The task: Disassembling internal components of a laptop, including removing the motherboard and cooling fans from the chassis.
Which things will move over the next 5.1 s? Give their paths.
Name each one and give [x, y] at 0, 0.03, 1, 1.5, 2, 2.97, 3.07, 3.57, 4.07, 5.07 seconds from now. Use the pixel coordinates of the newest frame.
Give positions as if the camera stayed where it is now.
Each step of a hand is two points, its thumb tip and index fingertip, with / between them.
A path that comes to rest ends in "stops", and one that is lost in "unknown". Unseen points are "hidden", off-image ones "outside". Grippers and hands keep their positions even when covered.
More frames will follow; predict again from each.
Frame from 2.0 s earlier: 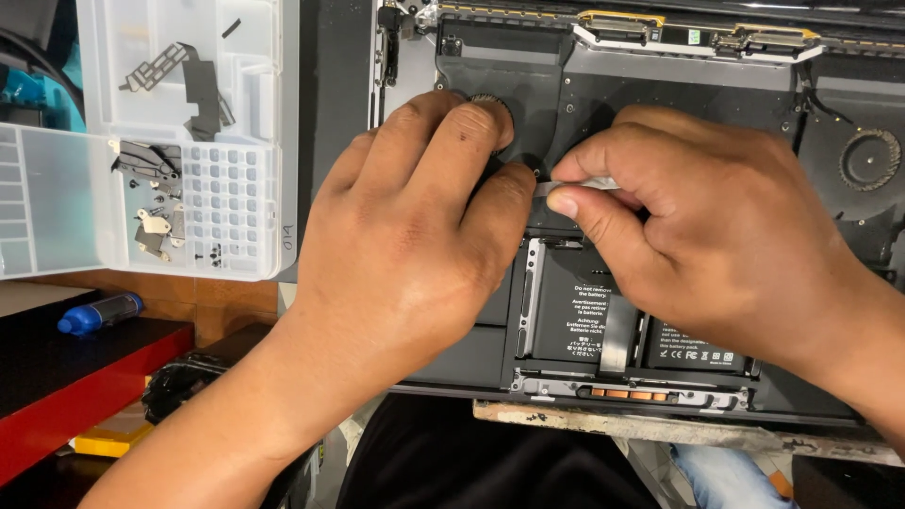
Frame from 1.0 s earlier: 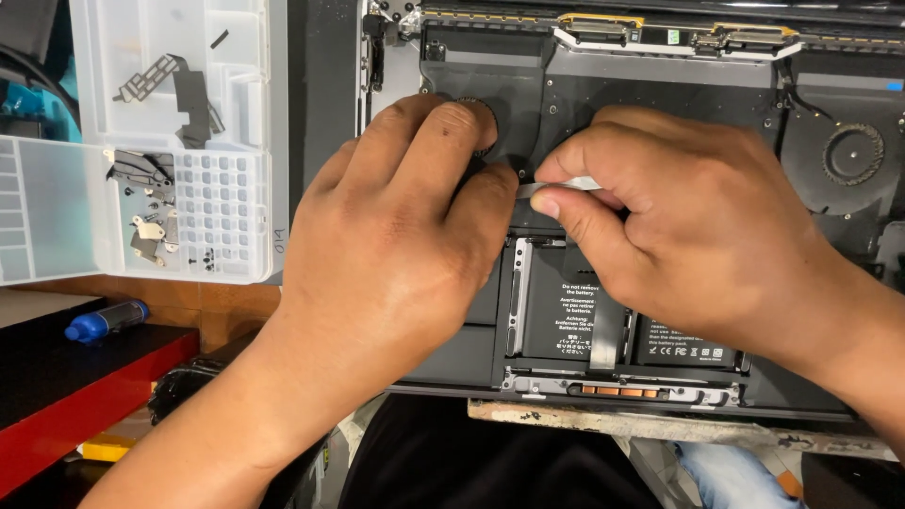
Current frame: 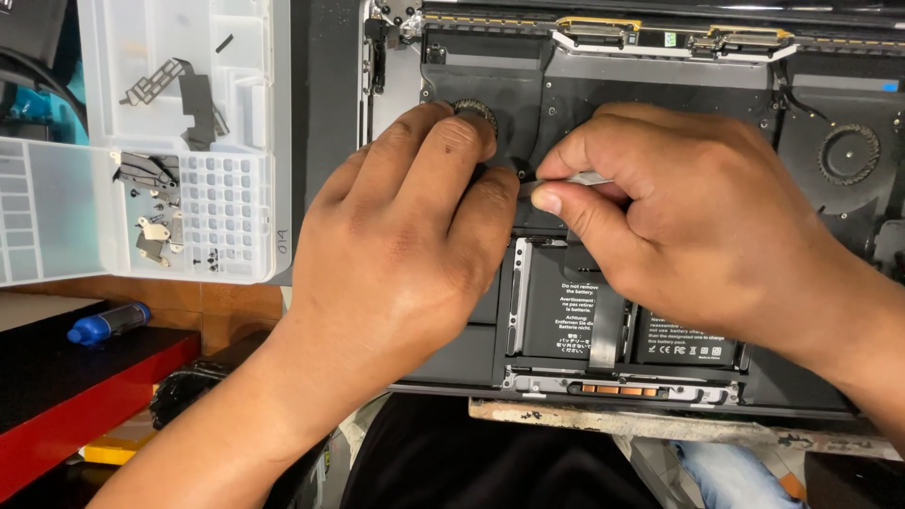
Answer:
flat metal pry tool: [566, 181] [566, 181] [553, 184] [722, 42] outside outside stops
black precision screwdriver: hidden hidden hidden outside outside outside [595, 155] [547, 109] [539, 99] [506, 182]
left hand: [488, 158]/[484, 187] [487, 158]/[485, 185] [412, 171]/[475, 154] [411, 242]/[437, 199] [421, 260]/[417, 191] [375, 252]/[378, 145] [451, 260]/[436, 126] [507, 191]/[500, 172] [510, 183]/[498, 166] [509, 224]/[478, 193]
right hand: [550, 190]/[549, 180] [550, 190]/[549, 180] [543, 195]/[543, 184] outside outside [741, 14]/outside [639, 134]/[624, 123] [487, 164]/[541, 47] [485, 169]/[572, 107] [476, 217]/[565, 214]

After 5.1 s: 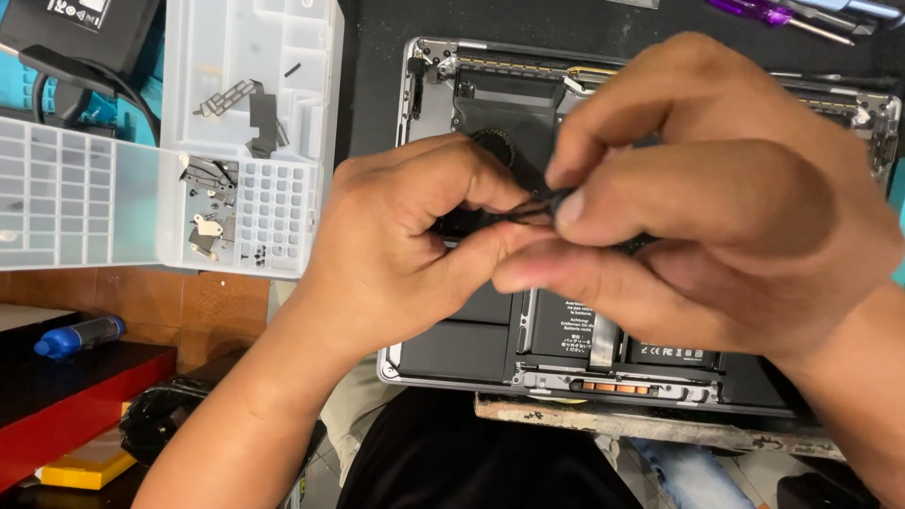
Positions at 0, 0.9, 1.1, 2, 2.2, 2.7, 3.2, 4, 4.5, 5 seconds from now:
black precision screwdriver: [544, 206] [542, 184] [547, 193] [627, 53] [536, 32] [516, 39] [476, 56] [488, 48] [485, 48] [491, 35]
left hand: [548, 239]/[516, 215] [548, 227]/[503, 222] [500, 224]/[491, 185] [481, 234]/[462, 242] [455, 283]/[450, 279] [426, 290]/[433, 284] stops
right hand: [521, 233]/[596, 232] [528, 250]/[585, 176] [585, 201]/[589, 180] [582, 66]/[682, 1] [512, 34]/[551, 13] [477, 71]/outside [466, 85]/[514, 19] [476, 61]/[513, 18] [478, 98]/[527, 5] [505, 13]/outside

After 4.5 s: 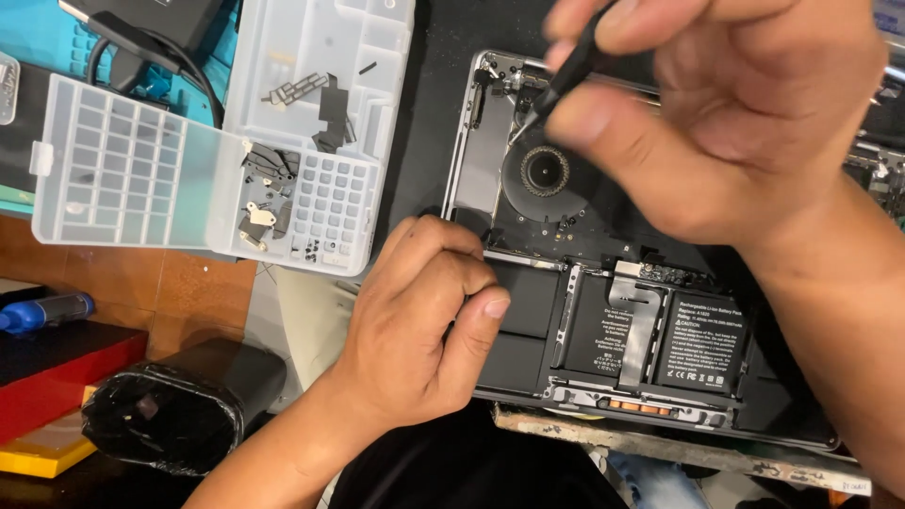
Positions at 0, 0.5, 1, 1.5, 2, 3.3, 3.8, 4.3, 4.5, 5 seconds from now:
black precision screwdriver: [573, 71] [584, 59] [608, 49] [599, 53] [612, 31] [604, 52] [599, 51] [606, 44] [622, 32] [630, 32]
left hand: [492, 297]/[489, 289] [494, 295]/[488, 287] [516, 291]/[497, 276] [517, 267]/[508, 249] [490, 194]/[486, 180] [518, 213]/[490, 225] [502, 197]/[479, 212] [463, 148]/[458, 186] [456, 153]/[454, 193] [454, 150]/[458, 178]
right hand: [561, 118]/[631, 37] [611, 42]/[642, 1] [567, 74]/[654, 27] [569, 84]/[674, 13] [614, 48]/outside [594, 80]/[691, 10] [594, 60]/[662, 17] [567, 81]/[644, 18] [592, 65]/[703, 4] [594, 63]/[715, 1]

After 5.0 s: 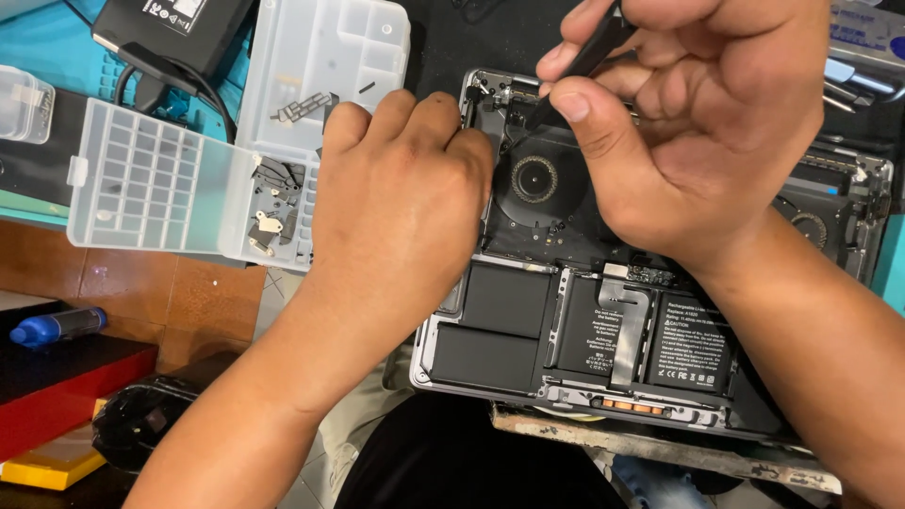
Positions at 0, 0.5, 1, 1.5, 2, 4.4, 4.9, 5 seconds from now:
black precision screwdriver: [594, 54] [609, 57] [744, 99] [797, 96] [685, 212] hidden hidden hidden
large clear lid of the parts organizer: [321, 76] [321, 76] [321, 76] [321, 76] [321, 76] outside outside outside
left hand: [446, 162]/[450, 187] [446, 159]/[451, 182] [467, 187]/[464, 214] [314, 267]/[302, 266] [311, 238]/[313, 222] [303, 120]/[327, 123] [313, 76]/[361, 79] [312, 67]/[341, 78]
right hand: [565, 81]/[665, 27] [590, 77]/[704, 20] [769, 100]/[797, 32] [743, 136]/[767, 50] [660, 249]/[650, 169] [806, 189]/[809, 109] unknown

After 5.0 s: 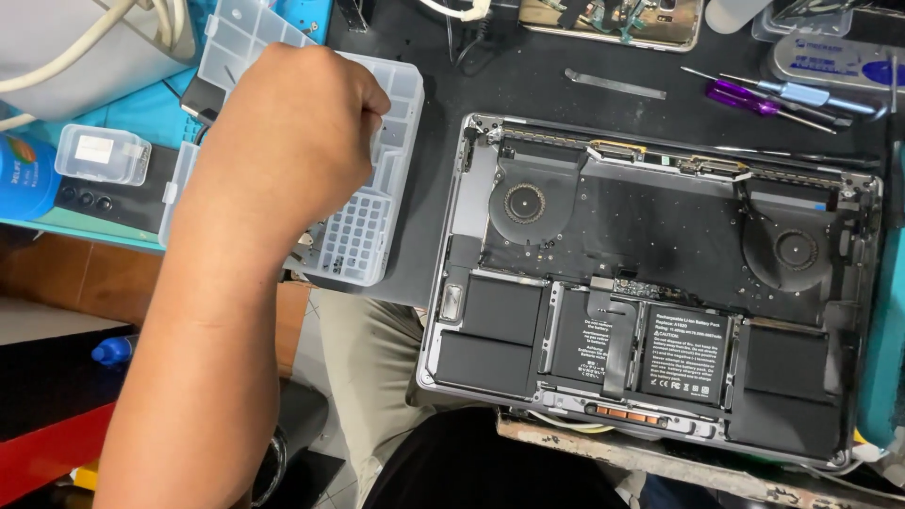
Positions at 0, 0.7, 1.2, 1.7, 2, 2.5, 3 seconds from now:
black precision screwdriver: hidden [743, 123] [686, 143] [687, 141] [686, 139] [674, 147] [658, 150]
large clear lid of the parts organizer: [252, 45] [264, 92] stops
left hand: [339, 122]/[362, 129] [520, 260]/[515, 193] [521, 258]/[516, 199] [520, 259]/[520, 196] [520, 260]/[520, 195] [522, 260]/[519, 197] [534, 251]/[534, 192]

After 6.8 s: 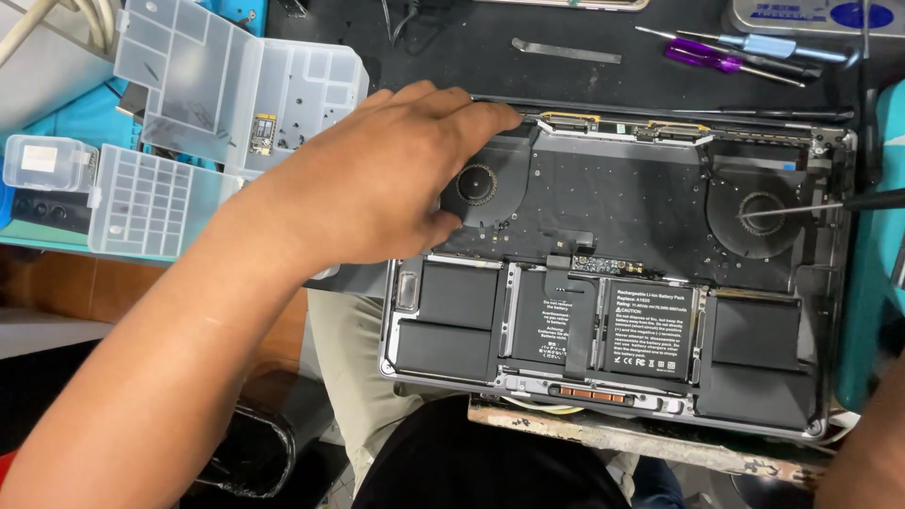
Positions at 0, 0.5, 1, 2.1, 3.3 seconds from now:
black precision screwdriver: hidden hidden [726, 209] [577, 168] [552, 156]
left hand: [446, 225]/[513, 119] [450, 230]/[508, 130] [533, 218]/[562, 168] [525, 210]/[574, 177] [556, 223]/[542, 165]

